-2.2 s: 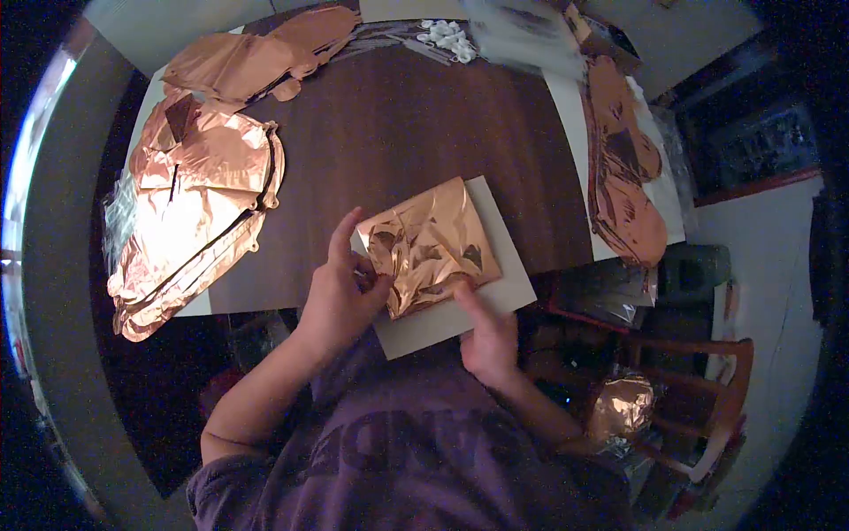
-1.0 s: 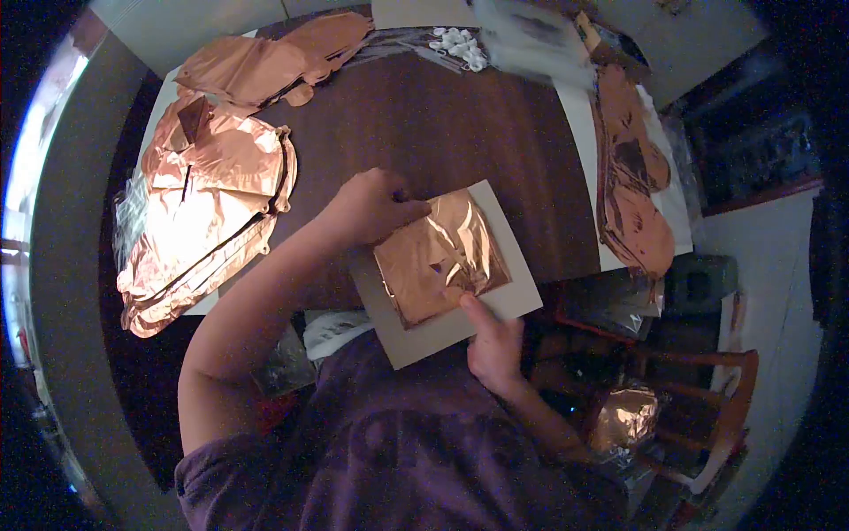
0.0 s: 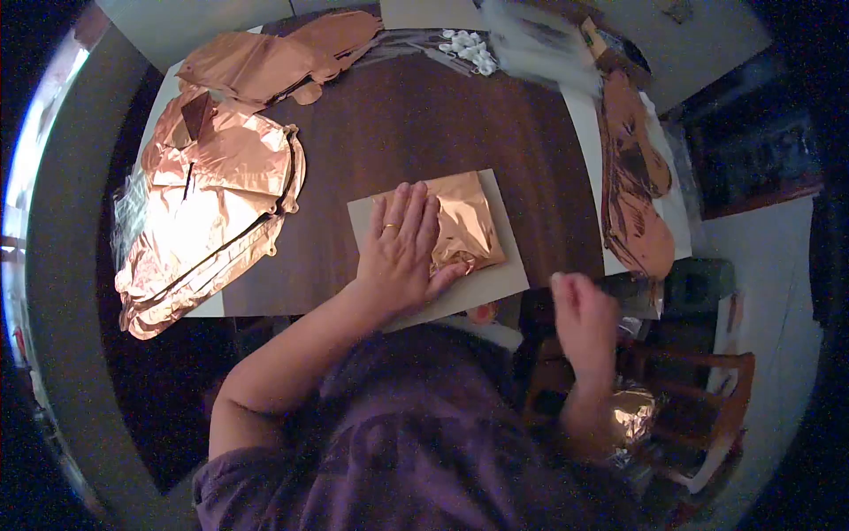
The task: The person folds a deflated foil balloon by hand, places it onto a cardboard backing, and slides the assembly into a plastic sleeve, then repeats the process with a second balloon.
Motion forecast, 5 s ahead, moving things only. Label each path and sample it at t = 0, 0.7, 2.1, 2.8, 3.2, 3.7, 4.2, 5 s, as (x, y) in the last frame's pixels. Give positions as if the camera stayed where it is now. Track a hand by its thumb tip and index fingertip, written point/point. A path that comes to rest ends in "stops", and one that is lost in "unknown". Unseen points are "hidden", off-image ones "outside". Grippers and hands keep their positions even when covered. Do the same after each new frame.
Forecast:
folded rose-gold foil balloon: (448, 228) (427, 234) (435, 233) (439, 235) (447, 232) (441, 227) (436, 228) (445, 225)
cardboard backing card: (440, 252) (432, 251) (433, 253) (622, 195) (439, 233) stops
left hand: (461, 265)/(428, 199) (439, 281)/(406, 203) (403, 292)/(412, 248) (382, 269)/(404, 238) (392, 270)/(410, 235) (391, 263)/(410, 228) (415, 295)/(412, 223) (441, 260)/(413, 189)
right hand: (551, 281)/(555, 284) (433, 242)/(446, 181) (515, 234)/(521, 217) (663, 256)/(662, 242) (521, 248)/(529, 251) (495, 188)/(492, 180) (483, 180)/(481, 178) (469, 167)/(476, 181)

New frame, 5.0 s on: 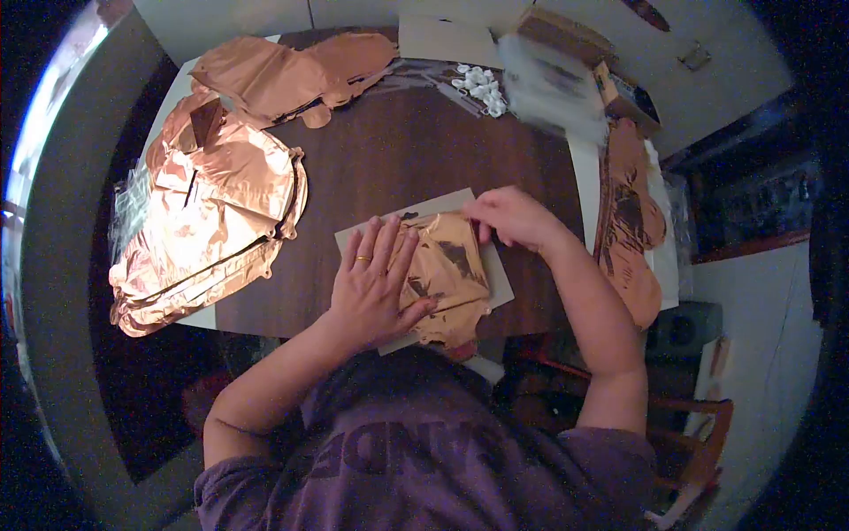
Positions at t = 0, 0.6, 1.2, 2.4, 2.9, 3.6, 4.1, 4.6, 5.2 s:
folded rose-gold foil balloon: (438, 268) (438, 270) (443, 269) (446, 270) (444, 270) (445, 277) (458, 271) (463, 271) (448, 274)
left hand: (430, 302)/(410, 232) (434, 301)/(408, 230) (438, 308)/(415, 235) (438, 304)/(415, 230) (435, 309)/(417, 230) (435, 243)/(438, 211) (462, 276)/(447, 220) (465, 291)/(463, 229) (461, 292)/(459, 232)
right hand: (467, 213)/(473, 227) (464, 216)/(474, 219) (495, 244)/(511, 246) (482, 255)/(484, 237) (476, 241)/(474, 229) (474, 240)/(471, 223) (479, 242)/(477, 221) (487, 250)/(483, 226) (450, 253)/(464, 214)

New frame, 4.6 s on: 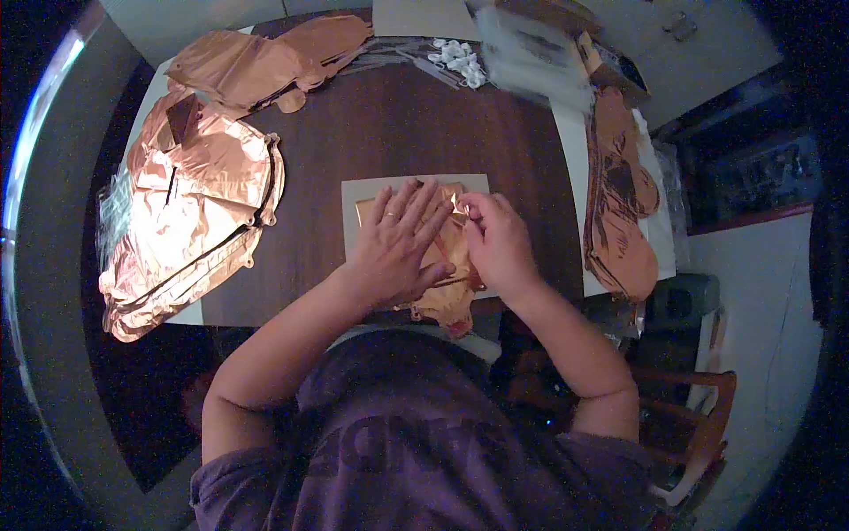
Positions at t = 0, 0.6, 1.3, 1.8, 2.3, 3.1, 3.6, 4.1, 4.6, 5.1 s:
folded rose-gold foil balloon: (448, 246) (434, 250) (409, 245) (414, 242) (424, 251) (413, 251) (409, 252) (427, 252) stops
small white ribbon bundle: hidden hidden hidden hidden hidden hidden hidden hidden (491, 155) (434, 255)
left hand: (452, 266)/(446, 202) (448, 267)/(442, 204) (382, 285)/(368, 214) (393, 267)/(377, 188) (414, 291)/(404, 219) (398, 307)/(395, 224) (384, 318)/(400, 288) (391, 311)/(409, 255) (384, 304)/(403, 254) (380, 254)/(409, 225)
right hand: (472, 222)/(466, 197) (434, 227)/(446, 186) (436, 230)/(454, 178) (446, 234)/(476, 189) (448, 236)/(463, 189) (430, 243)/(442, 193) (437, 244)/(445, 193) (486, 113)/(488, 107) (495, 161)/(499, 155) (449, 290)/(444, 253)

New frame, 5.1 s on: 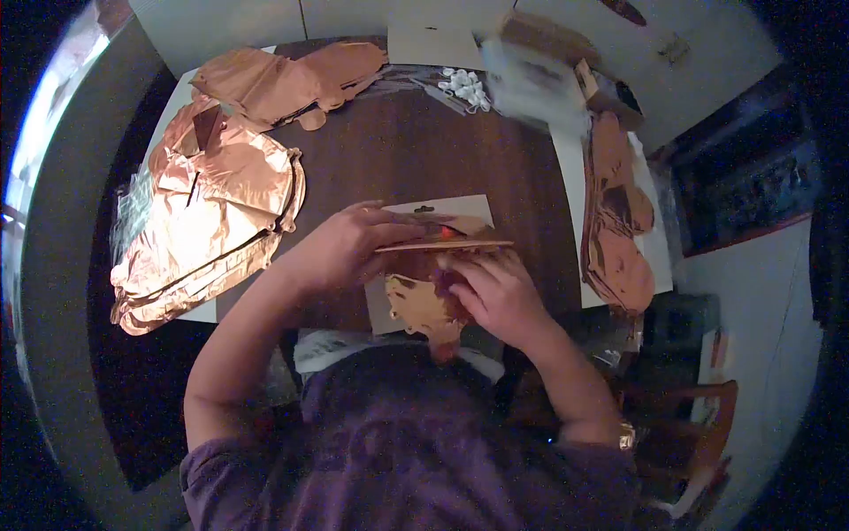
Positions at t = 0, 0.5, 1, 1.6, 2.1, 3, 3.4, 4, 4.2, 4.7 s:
folded rose-gold foil balloon: (431, 259) (432, 263) (434, 254) (435, 266) (450, 268) (471, 304) (474, 291) (541, 269) (578, 262) (528, 305)
cardboard backing card: (431, 263) (431, 263) (431, 263) (434, 268) (441, 269) (452, 300) (477, 283) (540, 263) (575, 254) (528, 297)
clear plastic sleeve: hidden hidden hidden hidden hidden hidden hidden (541, 83) (557, 82) (446, 218)
left hand: (394, 258)/(421, 232) (396, 260)/(422, 232) (394, 295)/(426, 266) (436, 308)/(427, 234) (440, 310)/(430, 239) (469, 315)/(475, 260) (494, 156)/(498, 144) (530, 78)/(524, 74) (545, 66)/(540, 62) (416, 214)/(419, 196)
right hand: (456, 295)/(452, 260) (464, 314)/(457, 298) (505, 256)/(517, 227) (447, 258)/(451, 210) (527, 309)/(532, 309) (474, 334)/(471, 314) (497, 316)/(500, 304) (563, 298)/(558, 293) (599, 287)/(593, 277) (554, 324)/(559, 306)

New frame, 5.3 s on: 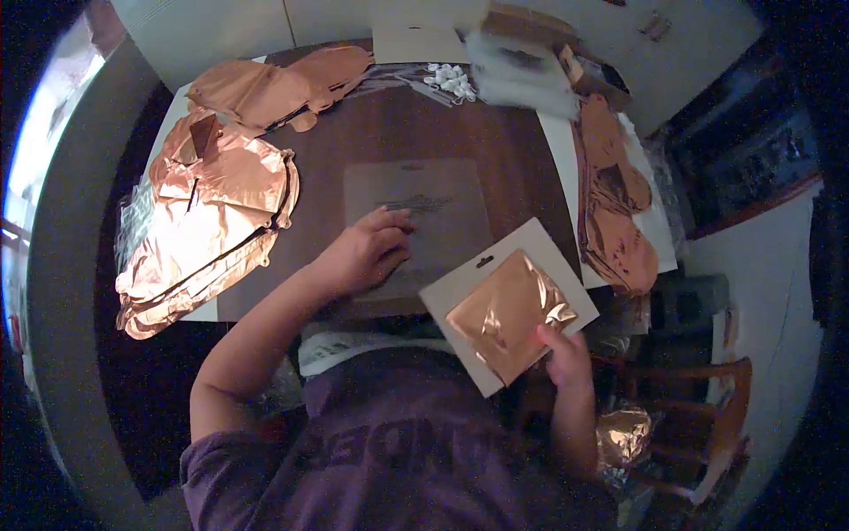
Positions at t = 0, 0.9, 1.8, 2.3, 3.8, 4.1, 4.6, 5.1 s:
folded rose-gold foil balloon: (511, 316) (469, 323) (459, 328) (453, 325) (445, 319) (439, 314) (432, 311) (415, 315)
cardboard backing card: (508, 307) (464, 316) (458, 319) (453, 318) (446, 310) (440, 304) (433, 302) (416, 305)
clear plastic sleeve: (415, 231) (417, 222) (406, 220) (416, 219) (404, 210) (406, 211) (410, 208) (389, 211)
left hand: (403, 264)/(401, 250) (404, 265)/(399, 250) (407, 278)/(395, 268) (407, 272)/(407, 261) (398, 262)/(402, 238) (395, 263)/(395, 248) (385, 258)/(387, 220) (367, 287)/(366, 275)
right hand: (540, 323)/(545, 307) (506, 323)/(497, 311) (490, 342)/(495, 334) (481, 349)/(491, 336) (471, 338)/(473, 336) (463, 340)/(463, 341) (455, 331)/(449, 326) (440, 339)/(430, 335)

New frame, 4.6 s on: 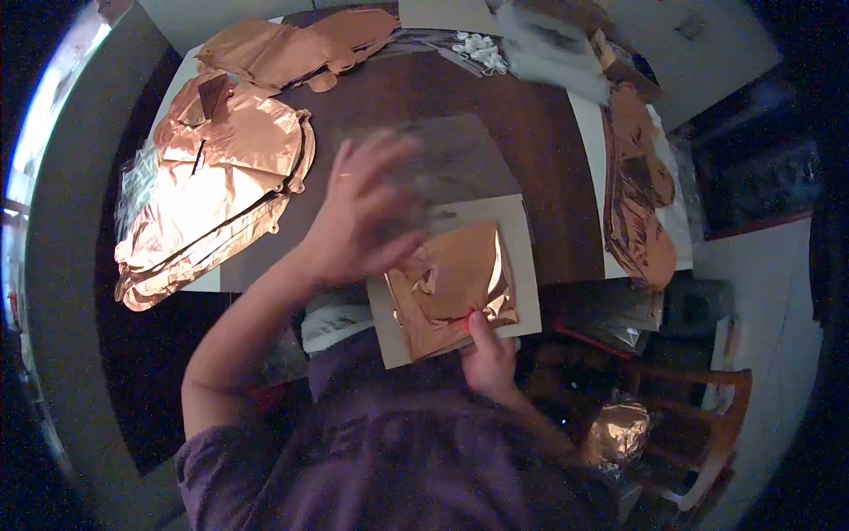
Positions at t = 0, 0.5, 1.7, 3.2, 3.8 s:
folded rose-gold foil balloon: (451, 289) (436, 294) (435, 311) (416, 342) (428, 345)
cardboard backing card: (452, 280) (437, 283) (431, 294) (416, 328) (434, 327)
clear plastic sleeve: (435, 179) (414, 180) (412, 207) (416, 267) (434, 323)
left hand: (409, 231)/(415, 189) (387, 261)/(385, 248) (455, 260)/(455, 247) (381, 319)/(370, 290) (378, 394)/(374, 340)
right hand: (474, 313)/(467, 307) (458, 321)/(447, 316) (451, 327)/(447, 317) (512, 354)/(487, 332) (497, 369)/(497, 353)

